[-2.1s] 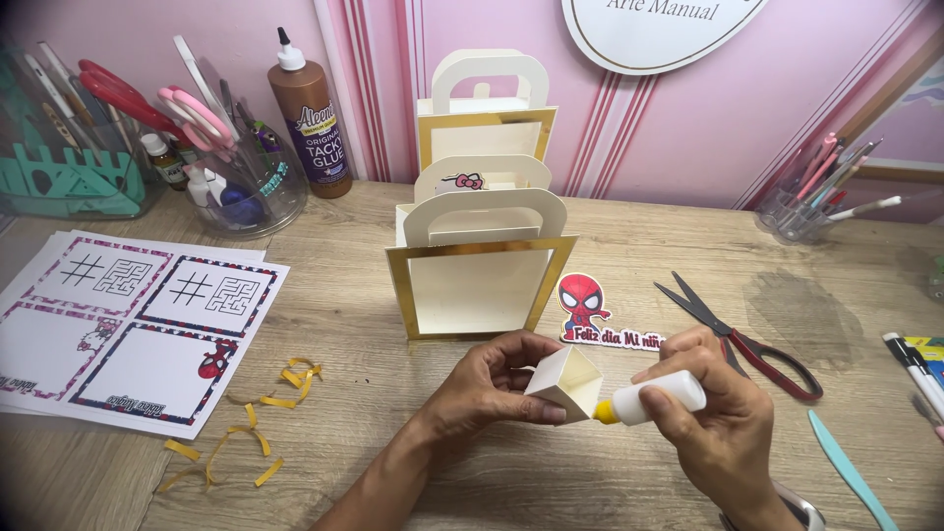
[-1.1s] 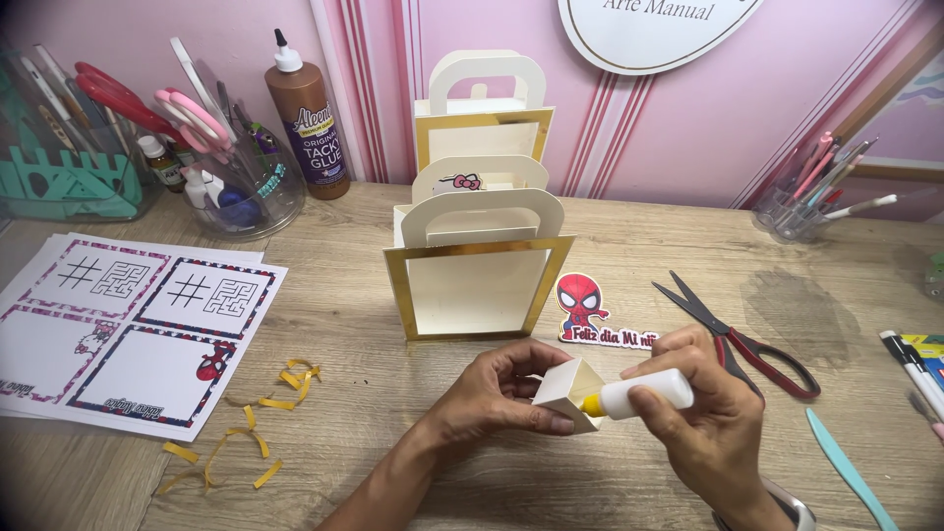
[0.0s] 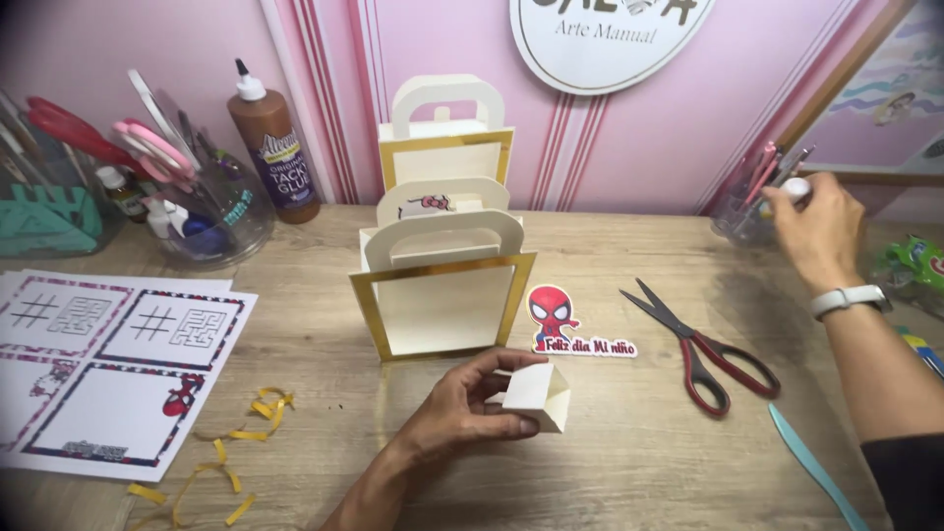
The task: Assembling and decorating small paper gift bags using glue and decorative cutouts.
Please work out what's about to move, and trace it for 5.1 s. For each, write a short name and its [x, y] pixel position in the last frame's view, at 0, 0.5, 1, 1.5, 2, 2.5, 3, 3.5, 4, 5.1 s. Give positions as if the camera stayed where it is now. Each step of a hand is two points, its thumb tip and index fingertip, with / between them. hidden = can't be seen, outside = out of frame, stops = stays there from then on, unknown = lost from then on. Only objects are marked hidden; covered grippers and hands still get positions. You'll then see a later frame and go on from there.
small cream paper box: [537, 397] [541, 400] [548, 428] [774, 298] [787, 296] [642, 294] hidden hidden hidden hidden
white glue bottle with yellow tip: [789, 193] [764, 206] [760, 214] stops
cream gift bag with gold-framed window: [444, 298] [444, 298] [444, 298] [444, 298] [395, 360] [514, 387] [505, 388] [511, 386] [508, 382] [539, 368]
left hand: [532, 432]/[541, 367] [531, 430]/[544, 360] [562, 467]/[549, 384] [384, 284]/[379, 272] [298, 344]/[289, 317] [436, 378]/[416, 367] [426, 382]/[410, 371] [437, 384]/[427, 368] [440, 386]/[439, 361] [455, 423]/[444, 307]
right hand: [768, 189]/[798, 195] [736, 200]/[782, 194] [572, 458]/[556, 391] [833, 338]/[766, 263] [832, 327]/[782, 275] [675, 355]/[698, 252] [537, 402]/[488, 378] [524, 427]/[495, 422] [531, 417]/[508, 414] [535, 422]/[496, 413]

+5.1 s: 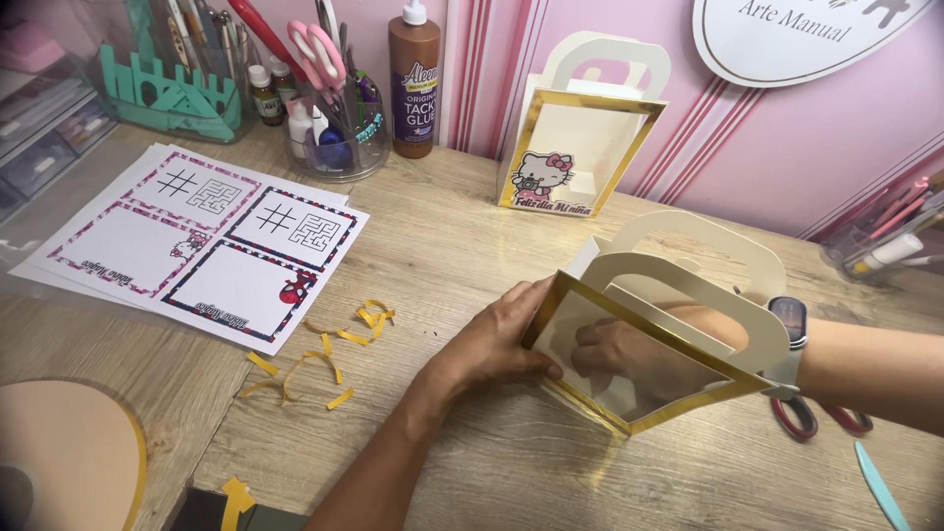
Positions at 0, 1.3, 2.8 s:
left hand: [558, 379]/[568, 268] [561, 381]/[568, 274] [562, 378]/[570, 293]
right hand: [639, 398]/[598, 380] [620, 410]/[625, 379] [627, 362]/[623, 365]

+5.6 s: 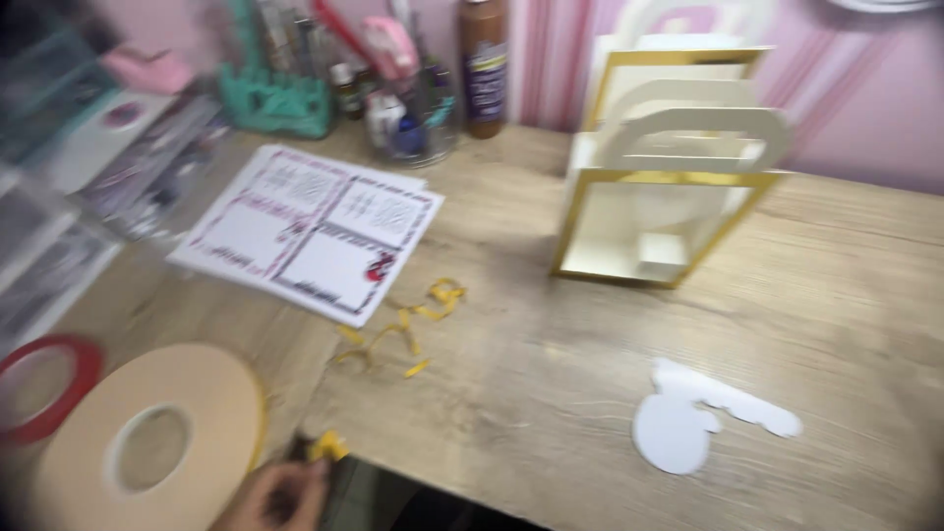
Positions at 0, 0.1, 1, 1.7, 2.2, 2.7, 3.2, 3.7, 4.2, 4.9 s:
red-handled scissors: hidden hidden [883, 502] [870, 483] outside outside [933, 477] [861, 509] outside [814, 510]
yellow double-sided tape strip: [322, 445] [299, 457] [716, 479] [736, 516] [708, 437] [710, 424] [738, 474] [763, 524] [719, 459] [723, 453]
short yellow tape piece: hidden hidden hidden hidden hidden [676, 481] [702, 461] [727, 440] [696, 399] hidden
left hand: [321, 465]/[316, 490] [363, 457]/[356, 470] [729, 519]/[719, 458] [711, 503]/[709, 493] [696, 484]/[691, 438] [688, 507]/[692, 432] [749, 530]/[760, 485] outside/[757, 507] [741, 480]/[726, 422] [723, 467]/[719, 444]

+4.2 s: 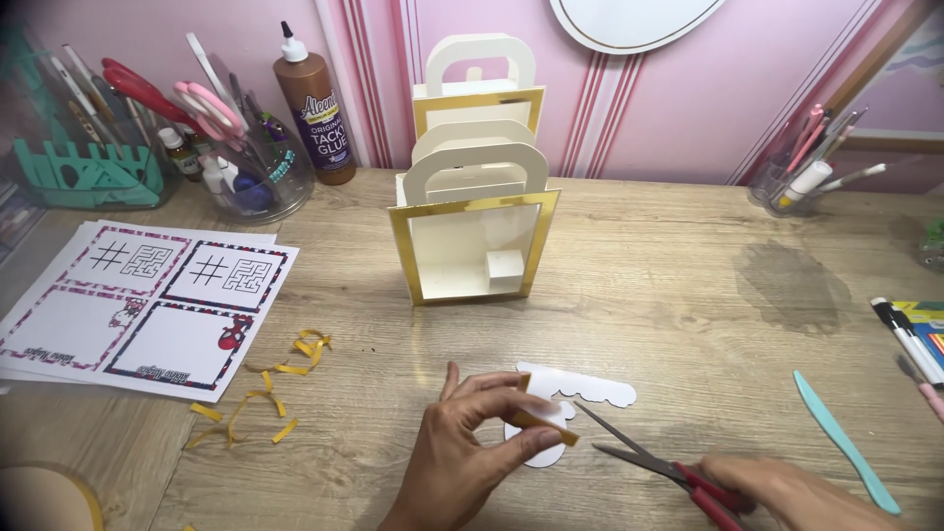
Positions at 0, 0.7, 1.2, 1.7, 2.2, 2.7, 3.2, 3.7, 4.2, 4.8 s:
red-handled scissors: [679, 473] [643, 453] [619, 448] [619, 432] [670, 309] stops
yellow double-sided tape strip: [549, 429] [549, 419] [525, 415] [525, 409] [558, 376] [590, 357] [594, 382] [605, 384] [595, 381] [595, 381]
narrow yellow tape strip: hidden hidden hidden hidden hidden hidden [572, 312] [609, 337] [600, 332] [576, 368]
short yellow tape piece: [524, 382] hidden hidden hidden [518, 355] hidden hidden hidden hidden hidden
left hand: [564, 442]/[550, 395] [551, 435]/[548, 416] [537, 438]/[539, 413] [539, 426]/[538, 403] [550, 423]/[530, 322] [565, 410]/[551, 320] [533, 411]/[569, 331] [536, 424]/[604, 352] [541, 428]/[598, 349] [510, 401]/[555, 367]
right hand: outside/[734, 508] [691, 527]/[703, 483] [673, 525]/[690, 472] [663, 520]/[706, 469] [705, 367]/[715, 320] [615, 394]/[615, 383] [617, 391]/[624, 405] [630, 390]/[620, 403] [610, 439]/[598, 390] [599, 388]/[592, 361]

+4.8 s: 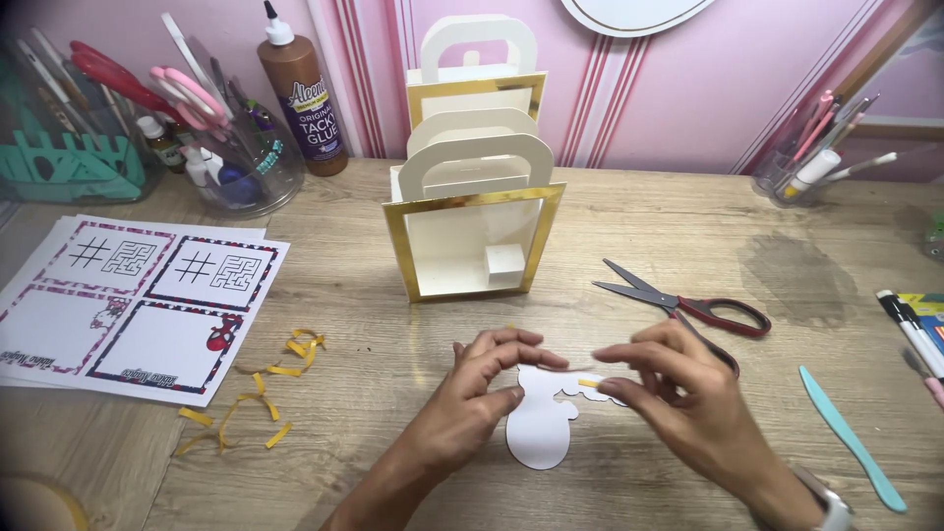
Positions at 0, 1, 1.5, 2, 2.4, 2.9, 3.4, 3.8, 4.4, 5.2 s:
narrow yellow tape strip: [581, 369] [528, 423] [527, 417] [524, 420] [535, 423] stops
short yellow tape piece: hidden hidden hidden hidden [487, 390] [555, 365] [543, 372] stops
left hand: [513, 403]/[560, 367] [530, 463]/[506, 414] [530, 460]/[526, 443] [536, 452]/[531, 444] [494, 449]/[482, 404] [497, 426]/[527, 368] [519, 401]/[526, 358] [518, 394]/[540, 365] [524, 401]/[541, 367] [530, 447]/[513, 455]
right hand: [605, 389]/[598, 361] [537, 388]/[536, 396] [529, 393]/[534, 393] [551, 380]/[539, 390] [544, 374]/[550, 366] [564, 365]/[567, 373] [545, 360]/[561, 373] [545, 365]/[562, 373] [582, 403]/[548, 370] [555, 506]/[553, 455]

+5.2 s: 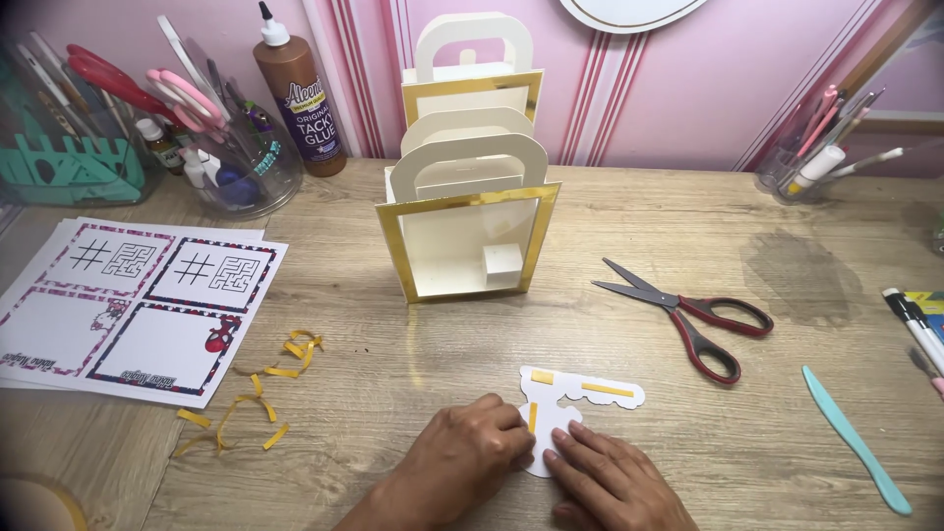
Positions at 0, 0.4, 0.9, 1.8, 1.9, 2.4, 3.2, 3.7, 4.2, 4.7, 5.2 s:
narrow yellow tape strip: [533, 417] [533, 417] [533, 417] [533, 417] [533, 417] [533, 417] [533, 417] [532, 441] [531, 450] [261, 395] hidden
left hand: [527, 446]/[509, 453] [523, 451]/[511, 456] [529, 448]/[515, 455] [519, 446]/[524, 450] [520, 447]/[526, 446] [516, 401]/[519, 392] [528, 398]/[537, 404] [518, 396]/[537, 396] [497, 448]/[511, 454] [222, 410]/[270, 385] [531, 372]/[543, 373]
right hand: [552, 505]/[550, 454] [551, 503]/[549, 455] [578, 492]/[545, 460] [575, 490]/[544, 459] [574, 490]/[543, 459] [574, 490]/[543, 461] [558, 496]/[544, 462] stops

